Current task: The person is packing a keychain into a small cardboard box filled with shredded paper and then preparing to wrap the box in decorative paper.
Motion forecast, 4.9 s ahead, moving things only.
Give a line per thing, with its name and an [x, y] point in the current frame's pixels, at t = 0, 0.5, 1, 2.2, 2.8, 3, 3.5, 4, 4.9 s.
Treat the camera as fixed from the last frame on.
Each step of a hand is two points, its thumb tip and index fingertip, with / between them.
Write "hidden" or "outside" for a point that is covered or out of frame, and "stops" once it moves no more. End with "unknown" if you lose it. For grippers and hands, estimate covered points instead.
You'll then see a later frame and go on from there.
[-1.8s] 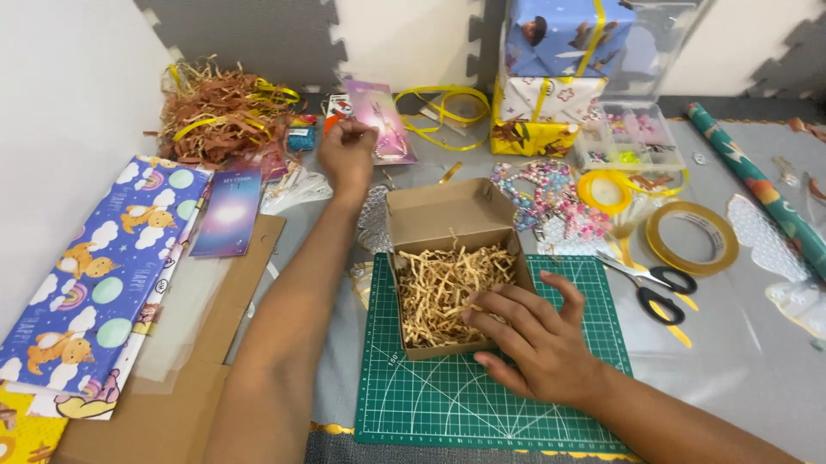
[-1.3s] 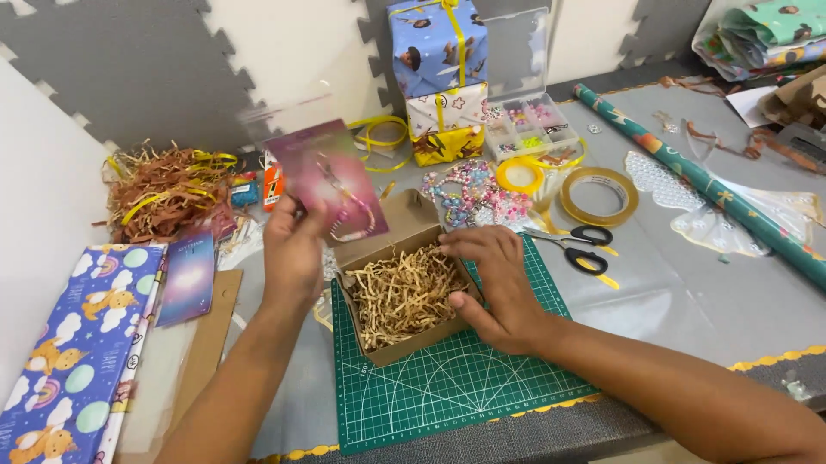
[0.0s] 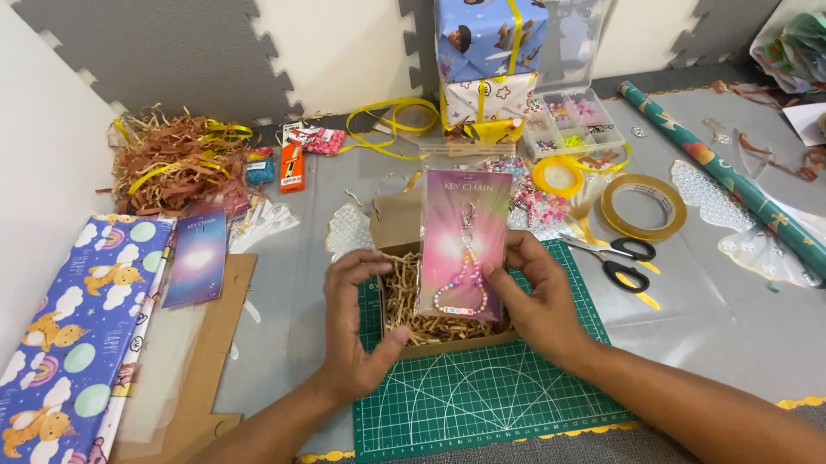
beaded keychain in pink packet: [465, 244] [443, 281] [449, 339] [461, 348] [462, 352] [458, 352] [459, 351] [464, 348] [487, 244]
small brown cardboard box: [439, 296] [438, 272] [438, 272] [438, 272] [438, 272] [438, 272] [438, 272] [438, 272] [447, 287]
left hand: [403, 320]/[388, 269] [407, 246]/[412, 244] [436, 295]/[436, 262] [417, 291]/[423, 281] [415, 298]/[424, 285] [421, 302]/[421, 298] [424, 305]/[425, 295] [422, 306]/[424, 282] [392, 283]/[360, 220]
right hand: [487, 268]/[482, 247] [480, 295]/[473, 287] [484, 276]/[475, 267] [487, 284]/[478, 277] [479, 292]/[472, 292] [481, 295]/[469, 280] [472, 293]/[469, 288] [482, 284]/[472, 277] [483, 187]/[463, 162]

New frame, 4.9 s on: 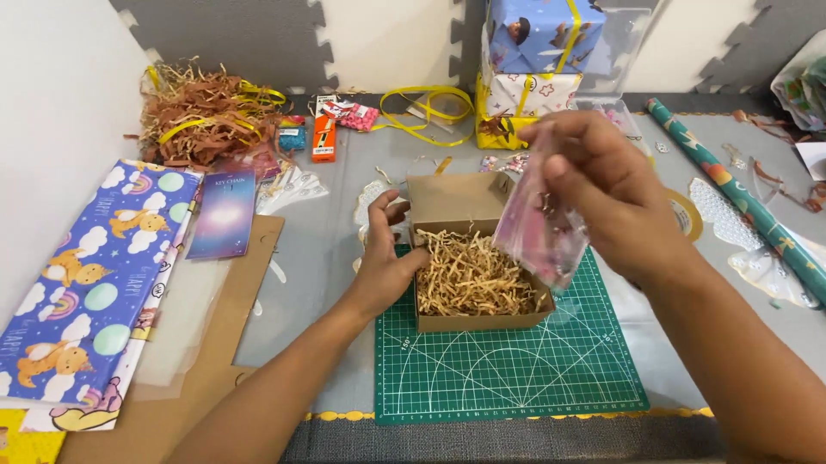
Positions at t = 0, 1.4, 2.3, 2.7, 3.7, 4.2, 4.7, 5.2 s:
beaded keychain in pink packet: [545, 222] [467, 270] [494, 261] [507, 257] stops
small brown cardboard box: [478, 267] [475, 268] [470, 266] [468, 267] [466, 265] [467, 249] [475, 268] [471, 260]
left hand: [426, 257]/[400, 193] [422, 254]/[403, 200] [420, 253]/[399, 202] [418, 253]/[403, 205] [416, 252]/[397, 200] [415, 254]/[404, 197] [423, 251]/[429, 217] [419, 233]/[421, 217]
right hand: [551, 167]/[532, 141] [434, 248]/[429, 242] [536, 294]/[530, 280] [533, 297]/[530, 289] [528, 295]/[524, 276] [536, 249]/[555, 218] [537, 263]/[560, 223] [520, 243]/[519, 222]

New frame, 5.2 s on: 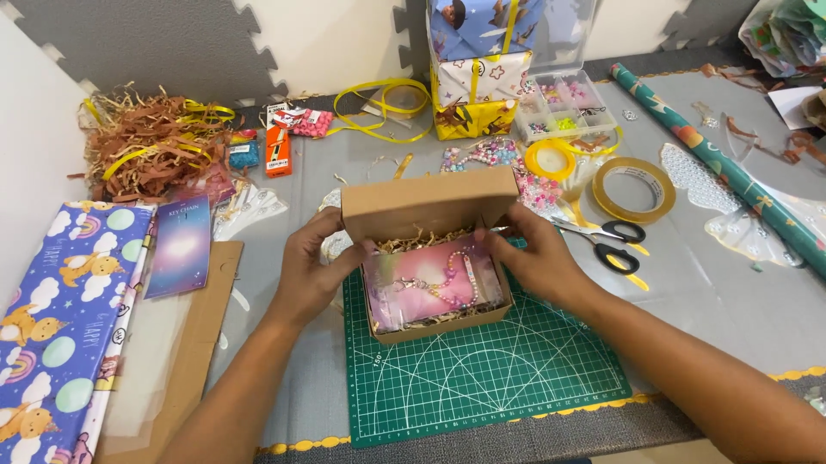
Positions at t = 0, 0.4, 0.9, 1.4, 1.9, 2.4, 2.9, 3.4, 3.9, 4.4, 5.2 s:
small brown cardboard box: [432, 264] [430, 257] [431, 261] [426, 264] [429, 271] [428, 276] [425, 277] [424, 277] [421, 278] [421, 277] [430, 273]
left hand: [372, 245]/[372, 228] [352, 238]/[357, 223] [349, 243]/[360, 224] [352, 229]/[365, 228] [360, 235]/[364, 224] [351, 293]/[365, 222] [347, 324]/[367, 220] [354, 325]/[367, 210] [387, 262]/[398, 219] [413, 297]/[419, 239] [385, 278]/[379, 233]
right hand: [483, 238]/[481, 216] [498, 224]/[485, 221] [506, 220]/[492, 215] [506, 226]/[489, 217] [508, 234]/[491, 212] [504, 241]/[481, 217] [492, 328]/[467, 233] [482, 332]/[456, 252] [489, 346]/[456, 262] [462, 346]/[437, 286] [469, 333]/[451, 255]

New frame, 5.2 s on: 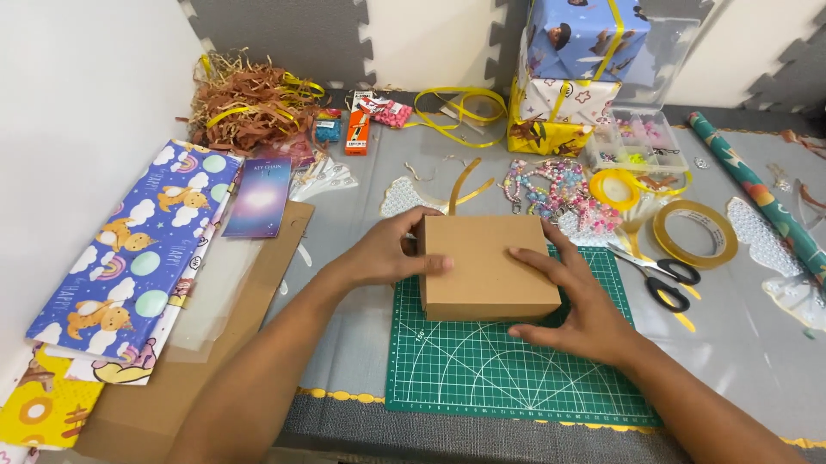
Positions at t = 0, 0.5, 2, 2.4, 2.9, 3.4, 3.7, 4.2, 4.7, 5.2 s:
small brown cardboard box: [489, 267] [485, 273] [509, 229] [451, 175] [436, 179] [438, 177] [451, 170] [448, 166] [442, 159] [442, 159]
blue cartoon wrapping paper with white back: [134, 250] [134, 250] [134, 250] [134, 250] [134, 250] [134, 250] [164, 234] [127, 210] [224, 178] [373, 317]
left hand: [449, 261]/[446, 223] [421, 199]/[423, 193] [382, 253]/[380, 226] [351, 218]/[355, 222] [303, 141]/[264, 107] [216, 305]/[185, 267] [172, 313]/[99, 280] [81, 303]/[65, 300] [112, 359]/[104, 358] [261, 348]/[270, 351]
right hand: [515, 331]/[514, 254] [517, 326]/[514, 253] [530, 299]/[553, 226] [475, 231]/[494, 166] [461, 232]/[478, 173] [462, 226]/[485, 168] [475, 214]/[502, 160] [483, 213]/[501, 164] [476, 215]/[509, 159] [452, 261]/[471, 192]

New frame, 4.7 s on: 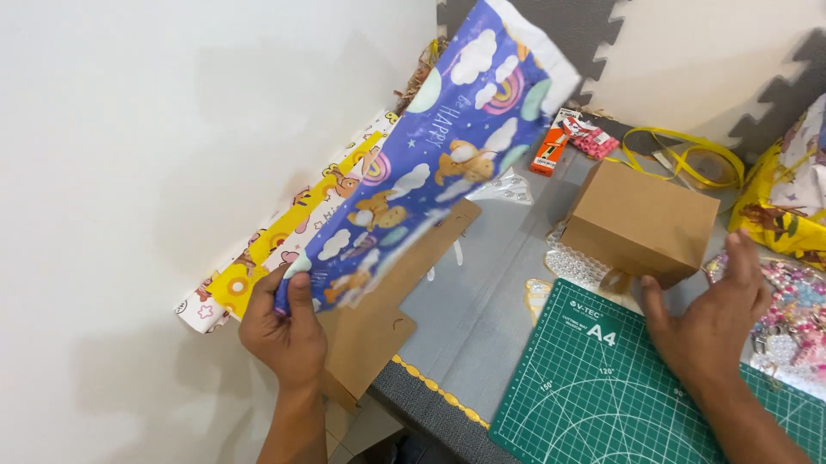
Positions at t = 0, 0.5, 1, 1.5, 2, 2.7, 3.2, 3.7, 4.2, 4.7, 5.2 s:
small brown cardboard box: [640, 223] [640, 223] [640, 223] [640, 223] [640, 223] [640, 223] [640, 223] [671, 226] [793, 283] outside outside
blue cartoon wrapping paper with white back: [426, 161] [499, 337] [524, 335] [544, 365] [569, 341] [582, 360] [556, 339] [560, 342] [558, 343] [564, 345] [548, 338]
left hand: [300, 276]/[292, 270] [393, 315]/[396, 319] [424, 369]/[425, 305] [417, 303]/[405, 284] [392, 241]/[385, 230] [511, 252]/[500, 201] [562, 371]/[561, 298] [567, 374]/[565, 299] [564, 377]/[569, 303] [583, 352]/[609, 307] [596, 376]/[602, 308]
right hand: [649, 284]/[728, 242] [602, 321]/[664, 262] [639, 291]/[674, 278] [684, 304]/[709, 294] outside outside [626, 397]/[615, 358] [651, 277]/[659, 189] [765, 362]/outside [795, 385]/outside [668, 226]/[696, 223]

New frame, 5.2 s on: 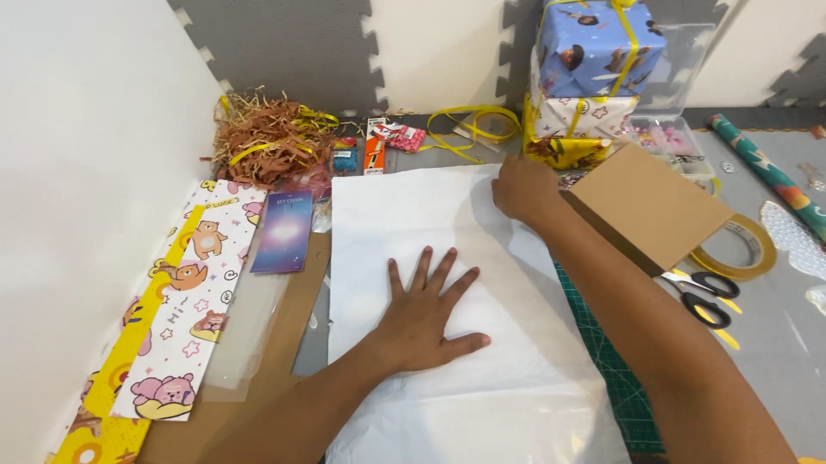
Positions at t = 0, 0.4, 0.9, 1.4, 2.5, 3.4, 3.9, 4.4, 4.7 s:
blue cartoon wrapping paper with white back: [452, 322] [451, 319] [451, 300] [454, 296] [465, 293] [445, 239] [448, 246] [451, 237] [450, 236]
left hand: [490, 337]/[474, 275] [486, 335]/[471, 275] [488, 338]/[476, 269] [489, 338]/[476, 270] [458, 303]/[441, 264] [481, 345]/[480, 286] [482, 343]/[480, 286] [489, 355]/[487, 335] [481, 337]/[481, 333]
right hand: [495, 183]/[514, 172] [493, 165]/[506, 149] [507, 135]/[515, 129] [510, 122]/[512, 110] [454, 266]/[457, 224] [501, 337]/[478, 295] [525, 359]/[500, 351] [509, 338]/[500, 334] [503, 338]/[499, 330]

